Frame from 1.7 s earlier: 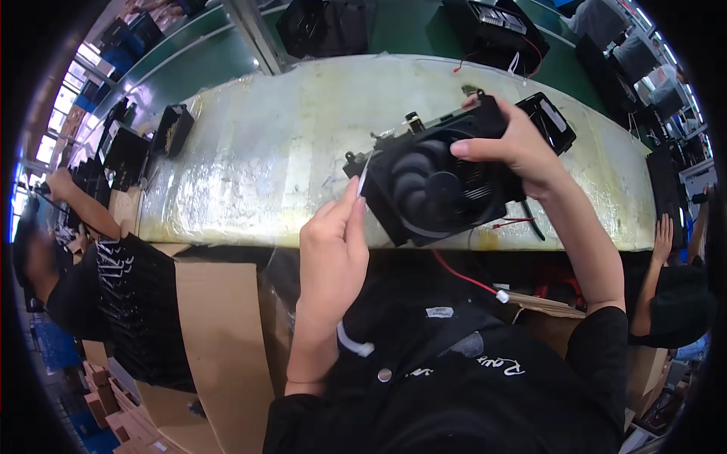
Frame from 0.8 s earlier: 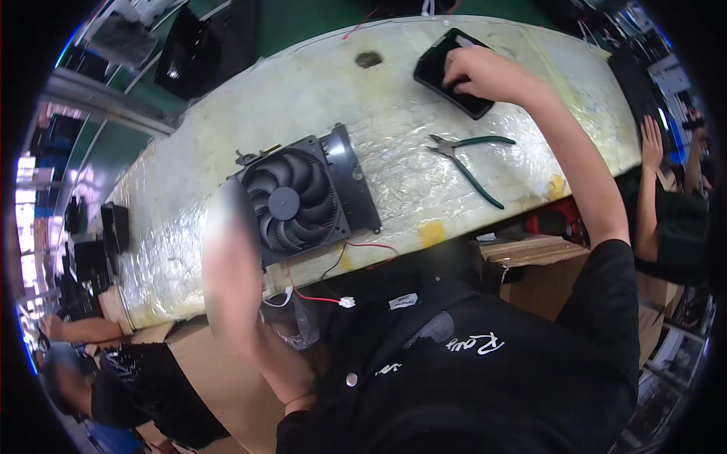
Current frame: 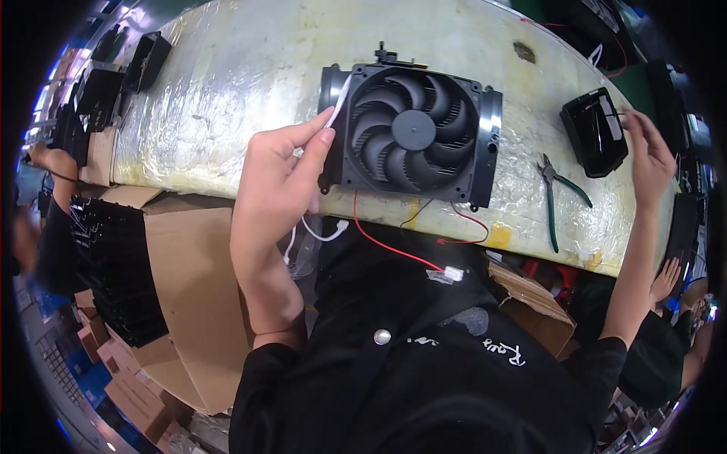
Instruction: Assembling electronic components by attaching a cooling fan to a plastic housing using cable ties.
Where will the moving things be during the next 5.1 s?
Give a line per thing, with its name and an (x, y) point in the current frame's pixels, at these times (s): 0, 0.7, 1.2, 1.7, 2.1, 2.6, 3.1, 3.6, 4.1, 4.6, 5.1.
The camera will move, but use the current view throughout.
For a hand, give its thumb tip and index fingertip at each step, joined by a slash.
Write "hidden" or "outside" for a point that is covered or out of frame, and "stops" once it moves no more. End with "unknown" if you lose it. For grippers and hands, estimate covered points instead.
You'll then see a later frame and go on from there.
black cooling fan and heatsink assembly: (413, 131) (406, 132) (404, 134) (395, 149) (410, 161) (413, 156) (404, 155) stops
black cable tie: (613, 115) (350, 58) (355, 74) hidden hidden hidden (341, 126) (341, 125) (342, 123) (341, 121) (346, 119)
left hand: (332, 136)/(341, 119) (330, 132)/(345, 113) (331, 131)/(347, 115) (321, 142)/(345, 143) (329, 167)/(321, 124) (320, 147)/(314, 157) (345, 156)/(341, 138) (333, 139)/(333, 129) (340, 140)/(335, 121) (343, 138)/(339, 120) (348, 139)/(342, 120)
right hand: (632, 121)/(629, 107) (373, 22)/(378, 30) (351, 47)/(368, 56) (348, 104)/(352, 95) (350, 113)/(359, 104) (350, 114)/(356, 106) (362, 114)/(360, 105) (364, 117)/(360, 104) (360, 118)/(355, 112) (357, 116)/(356, 110) (358, 127)/(357, 117)

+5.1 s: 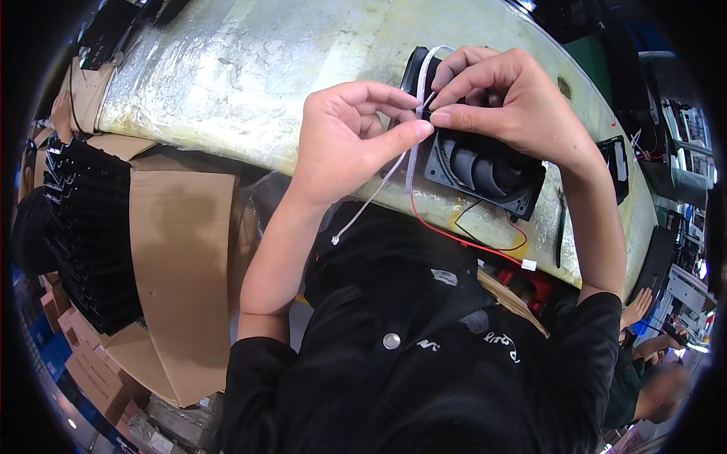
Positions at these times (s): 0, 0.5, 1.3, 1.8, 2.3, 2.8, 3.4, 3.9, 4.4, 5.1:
black cooling fan and heatsink assembly: (479, 153) (478, 140) (481, 116) (481, 123) (479, 130) (481, 122) (473, 117) (443, 116) (479, 130) (488, 120)
black cable tie: (427, 106) (437, 131) (425, 135) (436, 138) (439, 151) (437, 149) (435, 160) (415, 144) (433, 140) (428, 144)
green-handled cutters: (560, 236) (560, 236) (560, 236) (560, 236) (560, 236) (560, 236) (560, 236) (560, 236) (601, 229) (469, 169)
left hand: (423, 127)/(415, 105) (427, 150)/(434, 135) (414, 140)/(429, 124) (421, 148)/(434, 133) (419, 157)/(428, 144) (422, 150)/(432, 140) (414, 157)/(430, 144) (401, 146)/(422, 140) (415, 149)/(424, 138) (415, 149)/(420, 138)
right hand: (445, 119)/(440, 108) (454, 142)/(458, 132) (444, 153)/(438, 143) (423, 225)/(427, 210) (408, 269)/(419, 285) (466, 258)/(479, 228) (445, 184)/(448, 177) (551, 228)/(578, 207) (572, 239)/(595, 210) (526, 209)/(496, 151)

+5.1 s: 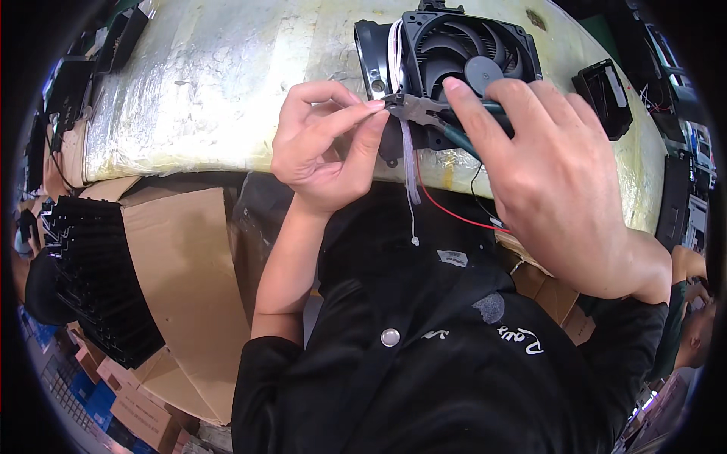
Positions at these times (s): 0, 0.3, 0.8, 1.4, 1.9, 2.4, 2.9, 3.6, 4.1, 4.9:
black cooling fan and heatsink assembly: (466, 70) (465, 68) (485, 65) (434, 89) (575, 139) (554, 154) (595, 180) (545, 153) (511, 144) (486, 122)
green-handled cutters: (443, 116) (439, 118) (588, 176) (586, 170) stops
black plastic housing: hidden hidden hidden hidden outside outside (452, 28) (371, 13) (375, 25) (391, 31)
left hand: (381, 111)/(379, 97) (383, 99)/(382, 89) (290, 190)/(295, 193) (302, 226)/(302, 225) unknown
right hand: (522, 148)/(468, 89) (518, 150)/(470, 95) (572, 181)/(586, 158) (464, 129)/(445, 77) (647, 197)/(631, 131) (601, 219)/(602, 182) (633, 276)/(616, 228) (614, 174)/(564, 126) (589, 154)/(524, 102) (542, 160)/(502, 128)

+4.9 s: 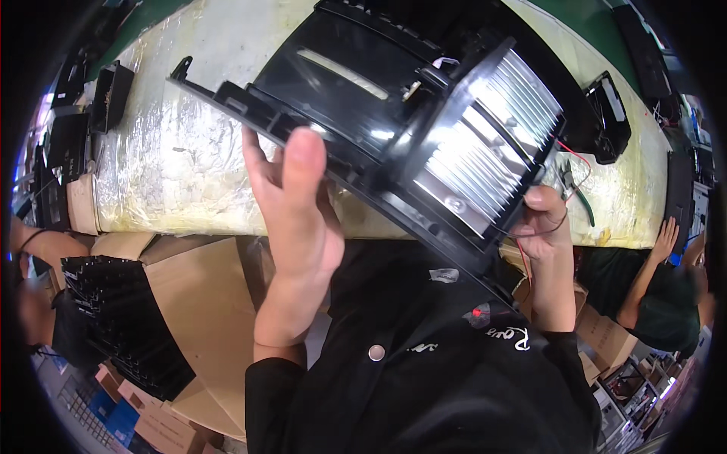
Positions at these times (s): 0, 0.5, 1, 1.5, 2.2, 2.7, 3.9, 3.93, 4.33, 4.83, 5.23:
black cooling fan and heatsink assembly: (477, 153) (442, 103) (505, 96) hidden hidden hidden hidden hidden hidden hidden hidden
black plastic housing: (363, 102) (417, 136) (468, 106) outside outside outside stops
left hand: (298, 131)/(270, 107) (225, 54)/(248, 54) (336, 182)/(345, 117) unknown
right hand: (530, 200)/(492, 164) (528, 300)/(535, 248) (575, 58)/(501, 44) unknown

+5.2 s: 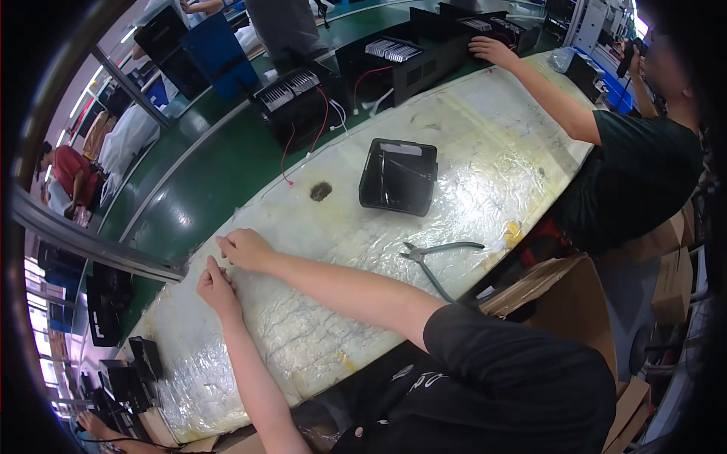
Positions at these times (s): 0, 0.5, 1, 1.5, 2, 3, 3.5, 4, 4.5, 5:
black cooling fan and heatsink assembly: (110, 284) (110, 284) (110, 284) (110, 284) (110, 284) (127, 264) (87, 284) (120, 401) (298, 363) (324, 377)
left hand: (208, 258)/(222, 274) (209, 258)/(224, 275) (213, 257)/(229, 272) (222, 249)/(234, 261) (213, 255)/(230, 267) (121, 269)/(133, 284) (85, 292)/(93, 305) (155, 426)/(115, 401) outside/(332, 422) (318, 396)/(284, 376)
right hand: (217, 240)/(227, 256) (217, 245)/(230, 257) (220, 244)/(231, 255) (228, 234)/(238, 243) (226, 234)/(236, 249) (242, 250)/(253, 256) (240, 245)/(251, 248) (107, 376)/(55, 294) (341, 375)/(263, 283) (379, 374)/(306, 271)

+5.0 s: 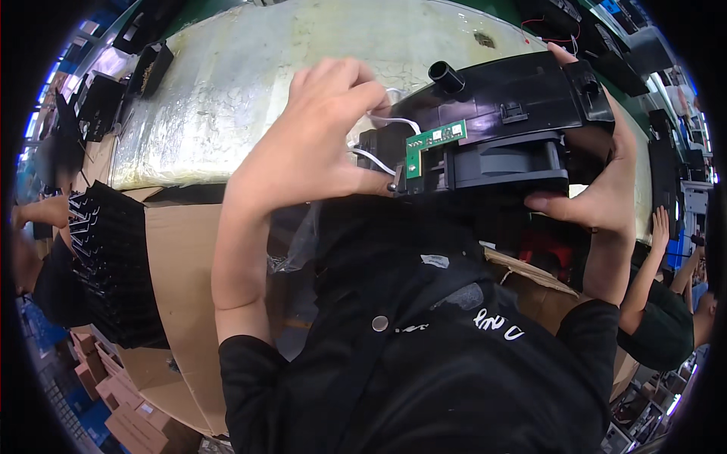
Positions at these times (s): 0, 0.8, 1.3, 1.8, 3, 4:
black cooling fan and heatsink assembly: (494, 136) (509, 135) (422, 97) (416, 103) (405, 94) (396, 98)
black cable tie: hidden hidden hidden hidden (451, 20) (361, 61)
left hand: (375, 178)/(373, 118) (367, 158)/(380, 135) (337, 93)/(334, 81) (334, 91)/(332, 84) (336, 119)/(342, 98) (340, 111)/(347, 98)
right hand: (534, 189)/(558, 53) (540, 171)/(566, 52) (437, 94)/(431, 82) (547, 97)/(539, 87) (456, 20)/(435, 1) (356, 36)/(363, 43)

